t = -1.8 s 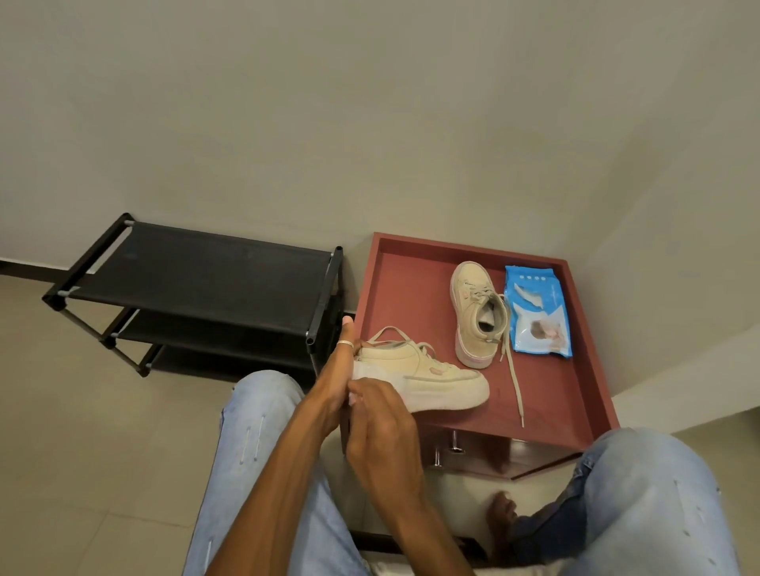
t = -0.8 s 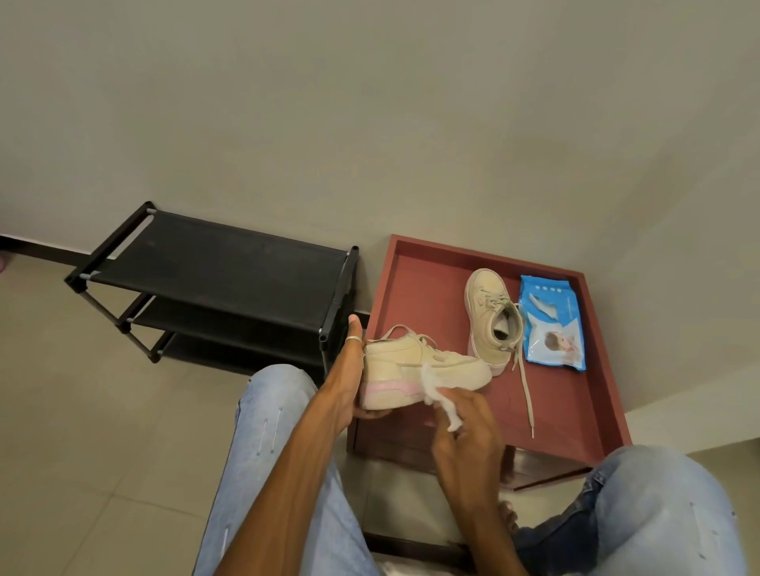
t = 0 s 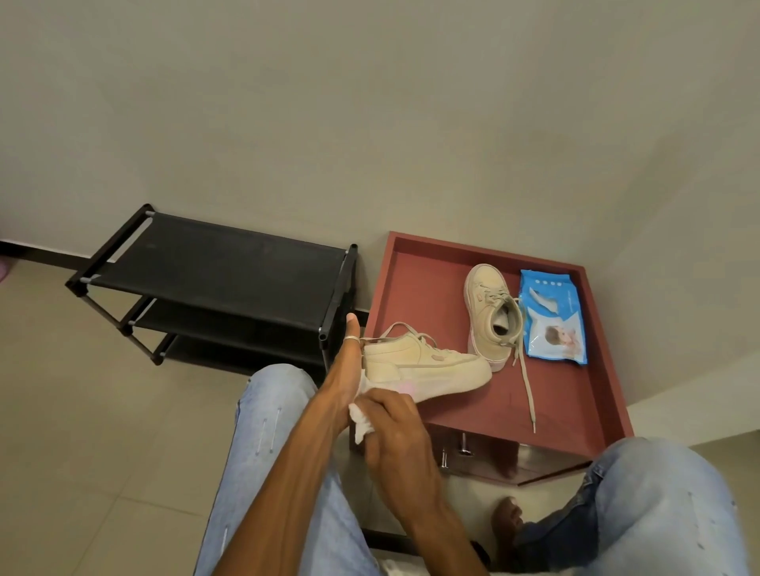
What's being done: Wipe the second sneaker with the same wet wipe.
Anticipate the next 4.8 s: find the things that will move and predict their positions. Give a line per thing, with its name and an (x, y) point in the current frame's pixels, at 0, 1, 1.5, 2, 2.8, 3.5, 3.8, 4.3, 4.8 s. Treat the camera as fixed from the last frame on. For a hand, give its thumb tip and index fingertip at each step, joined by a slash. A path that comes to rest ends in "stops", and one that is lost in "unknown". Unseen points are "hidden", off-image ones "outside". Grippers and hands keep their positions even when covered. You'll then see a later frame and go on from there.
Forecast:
cream sneaker with pink heel stripe: (420, 369) (415, 370) (417, 371) (417, 371) (421, 376) (423, 379) (425, 384) (431, 376) (427, 376)
white wet wipe: (361, 413) (421, 382) (482, 374) (439, 383) (493, 369) (492, 373) (498, 386) (377, 375) (369, 370)
left hand: (352, 318)/(397, 351) (350, 317)/(390, 351) (350, 313)/(387, 348) (359, 309)/(386, 349) (391, 338)/(389, 352) (396, 342)/(382, 357) (395, 342)/(392, 356) (374, 318)/(399, 354) (359, 313)/(397, 351)
right hand: (368, 419)/(360, 400) (416, 396)/(421, 375) (476, 381)/(487, 377) (444, 395)/(440, 377) (495, 378)/(490, 362) (480, 367)/(478, 376) (502, 401)/(493, 384) (375, 418)/(371, 381) (368, 398)/(364, 369)

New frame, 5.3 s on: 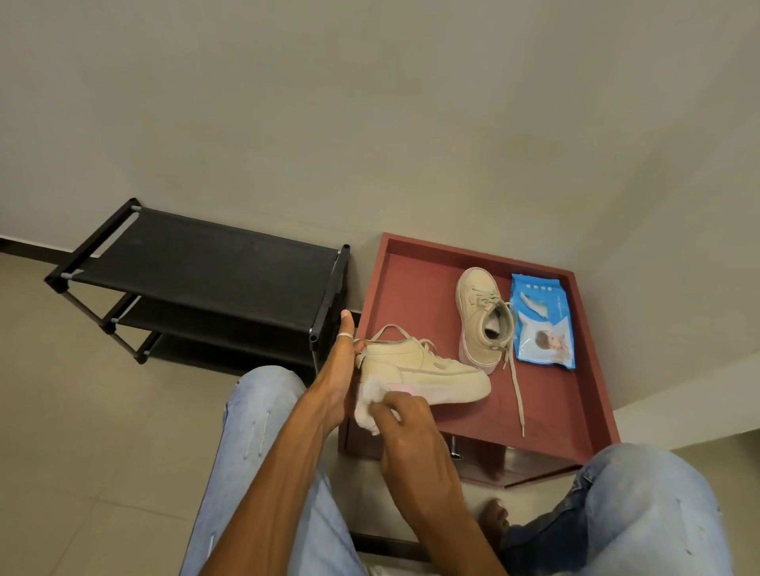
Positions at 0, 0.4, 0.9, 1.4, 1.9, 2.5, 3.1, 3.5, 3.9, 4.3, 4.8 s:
cream sneaker with pink heel stripe: (419, 374) (418, 374) (418, 376) (415, 378) (413, 377) (418, 382) (421, 388) (419, 383) (437, 384) (430, 382) (414, 379)
white wet wipe: (370, 401) (362, 405) (370, 402) (464, 387) (473, 374) (487, 380) (485, 379) (470, 357) (377, 364) (372, 359) (432, 357)
left hand: (346, 310)/(387, 355) (345, 312)/(388, 351) (346, 315)/(392, 354) (345, 312)/(391, 353) (384, 323)/(386, 350) (403, 362)/(385, 359) (405, 373)/(384, 368) (403, 381)/(380, 367) (397, 386)/(398, 351) (385, 381)/(390, 354) (404, 404)/(402, 348)
right hand: (383, 442)/(375, 414) (379, 435)/(368, 416) (389, 424)/(373, 408) (470, 414)/(466, 398) (474, 391)/(476, 378) (496, 386)/(486, 387) (499, 377)/(491, 384) (476, 355)/(473, 351) (382, 394)/(371, 366) (383, 384)/(370, 362) (446, 374)/(436, 353)

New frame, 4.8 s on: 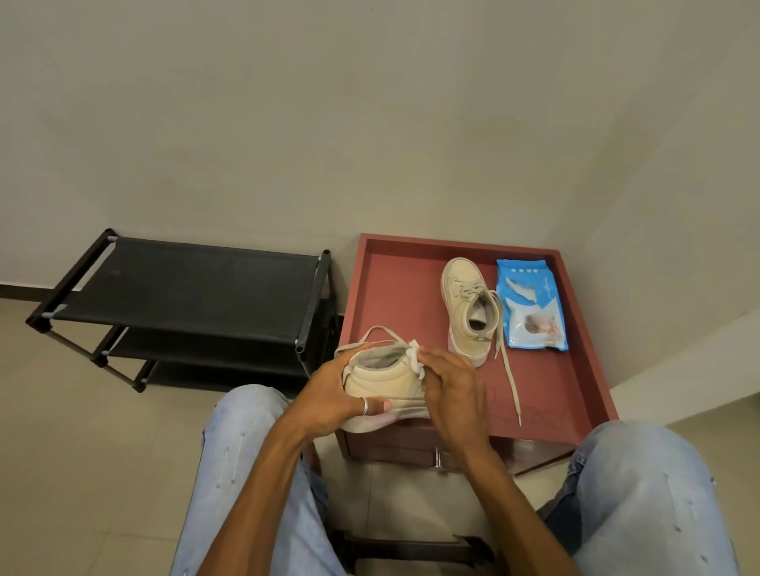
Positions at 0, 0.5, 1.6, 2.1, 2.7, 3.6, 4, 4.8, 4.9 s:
cream sneaker with pink heel stripe: (397, 382) (402, 387) (384, 356) (392, 355) (441, 318) (459, 326) (458, 340) (435, 361) (427, 371)
white wet wipe: (414, 357) (435, 381) (457, 376) (417, 385) (473, 338) hidden hidden hidden hidden
left hand: (389, 409)/(382, 352) (388, 412)/(384, 354) (379, 371)/(352, 341) (393, 362)/(379, 355) (465, 376)/(457, 368) (404, 334)/(381, 311) (362, 245)/(375, 240) (322, 325)/(377, 335) (332, 333)/(376, 341)
right hand: (430, 372)/(418, 352) (443, 398)/(433, 379) (465, 370)/(463, 361) (423, 395)/(412, 382) (418, 371)/(468, 330) (500, 352)/(503, 312) (503, 357)/(497, 318) (505, 384)/(479, 330) (489, 397)/(467, 342)

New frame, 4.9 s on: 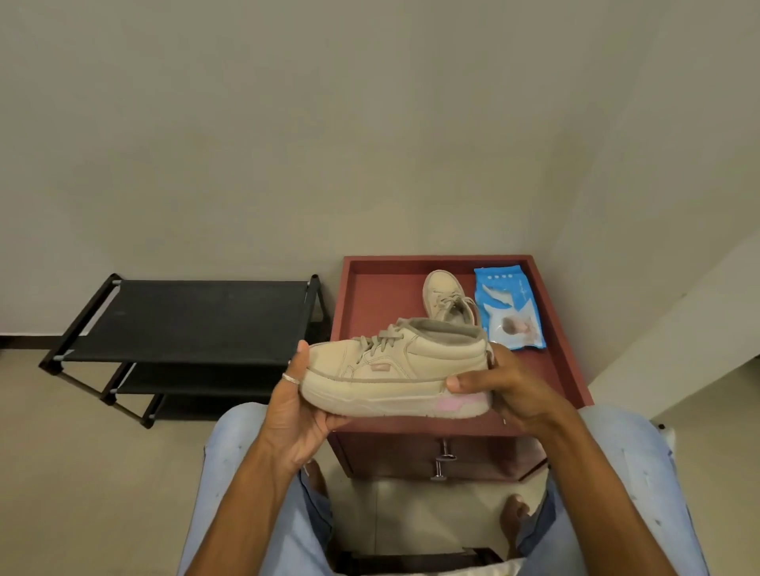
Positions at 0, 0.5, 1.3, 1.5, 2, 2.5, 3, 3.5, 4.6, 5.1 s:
cream sneaker with pink heel stripe: (395, 373) (378, 367) (393, 386) (392, 384) (388, 382) (380, 383) (388, 384) (374, 377) (369, 389) (371, 390)
white wet wipe: hidden (491, 322) (359, 394) (370, 393) (369, 383) (379, 384) (332, 367) (390, 377) (385, 377) (386, 371)
left hand: (306, 347)/(352, 352) (328, 362)/(330, 347) (325, 356)/(353, 369) (330, 363)/(354, 373) (340, 369)/(357, 372) (334, 364)/(344, 366) (296, 355)/(347, 371) (353, 380)/(341, 362) (347, 384)/(328, 362) (349, 387)/(329, 364)
right hand: (447, 390)/(429, 343) (480, 319)/(491, 311) (364, 396)/(352, 388) (373, 405)/(359, 395) (381, 392)/(367, 383) (385, 403)/(375, 397) (316, 386)/(299, 379) (397, 395)/(383, 380) (386, 409)/(369, 391) (377, 405)/(364, 388)

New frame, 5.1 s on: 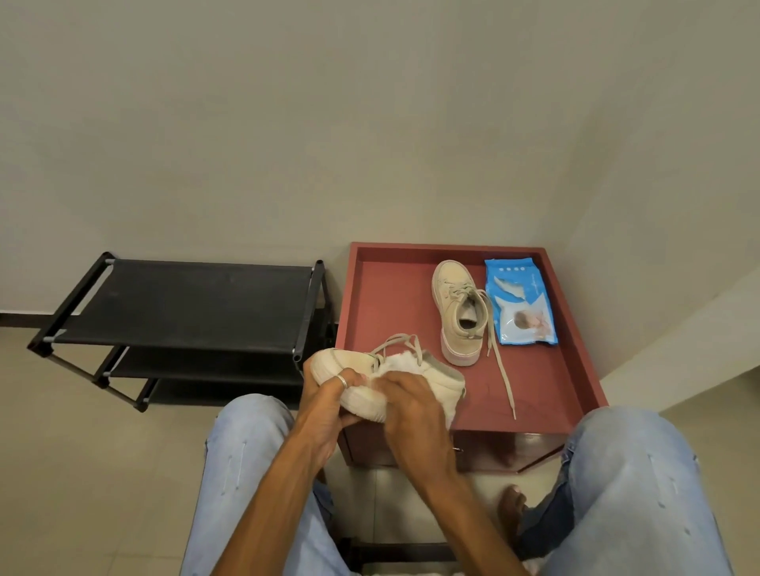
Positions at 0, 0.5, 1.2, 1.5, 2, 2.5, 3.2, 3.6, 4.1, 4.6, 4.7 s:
cream sneaker with pink heel stripe: (385, 384) (380, 384) (386, 385) (382, 387) (378, 388) (382, 388) (384, 385) (400, 381) (400, 375) (405, 369) (405, 365)
white wet wipe: (401, 365) (387, 367) (445, 366) (397, 369) (399, 365) (459, 377) (408, 361) (365, 363) (389, 366) (335, 339) (345, 353)
left hand: (362, 381)/(341, 356) (358, 384)/(339, 360) (362, 385)/(345, 362) (357, 374)/(348, 363) (354, 375)/(342, 366) (349, 380)/(335, 368) (359, 373)/(340, 360) (330, 341)/(345, 353) (330, 341)/(356, 349) (324, 326)/(363, 341) (323, 323)/(367, 339)
right hand: (392, 400)/(378, 382) (392, 396)/(376, 385) (444, 390)/(435, 369) (406, 398)/(391, 383) (398, 400)/(389, 377) (455, 391)/(438, 370) (413, 400)/(399, 374) (374, 394)/(353, 376) (401, 388)/(386, 374) (329, 403)/(319, 399) (374, 374)/(362, 359)

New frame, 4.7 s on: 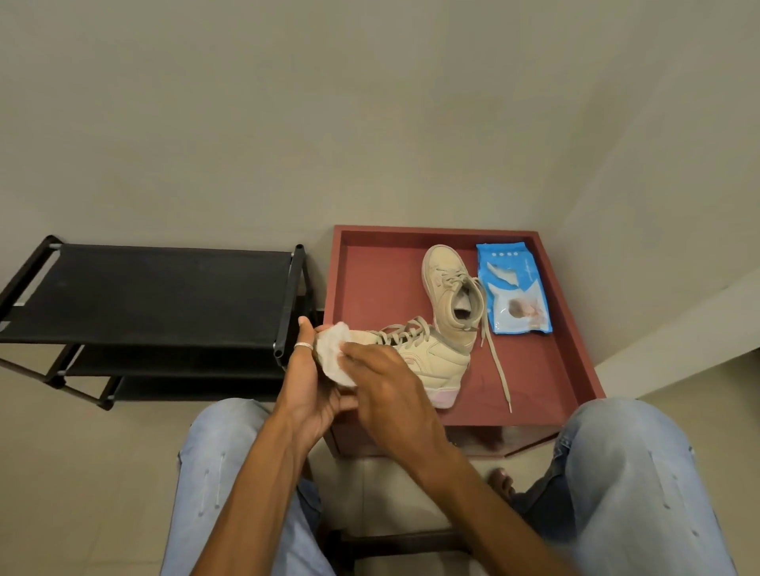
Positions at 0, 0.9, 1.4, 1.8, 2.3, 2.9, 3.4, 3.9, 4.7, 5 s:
cream sneaker with pink heel stripe: (399, 362) (397, 350) (399, 351) (398, 351) (402, 355) (401, 355) (397, 356) (392, 357) (384, 363) (386, 365)
white wet wipe: (335, 353) (396, 369) (388, 359) (366, 360) (344, 349) (345, 357) (364, 366) (427, 367) (406, 379) (457, 373)
left hand: (308, 318)/(357, 335) (317, 318)/(358, 333) (322, 317)/(358, 332) (321, 319)/(364, 335) (324, 319)/(365, 341) (324, 320)/(367, 335) (354, 322)/(350, 326) (356, 326)/(347, 334) (340, 329)/(340, 343) (339, 328)/(338, 342)
right hand: (368, 375)/(354, 357) (412, 392)/(394, 378) (400, 374)/(395, 370) (391, 385)/(373, 374) (361, 379)/(353, 377) (368, 381)/(352, 356) (392, 374)/(377, 363) (446, 374)/(437, 371) (427, 386)/(422, 385) (466, 377)/(461, 378)

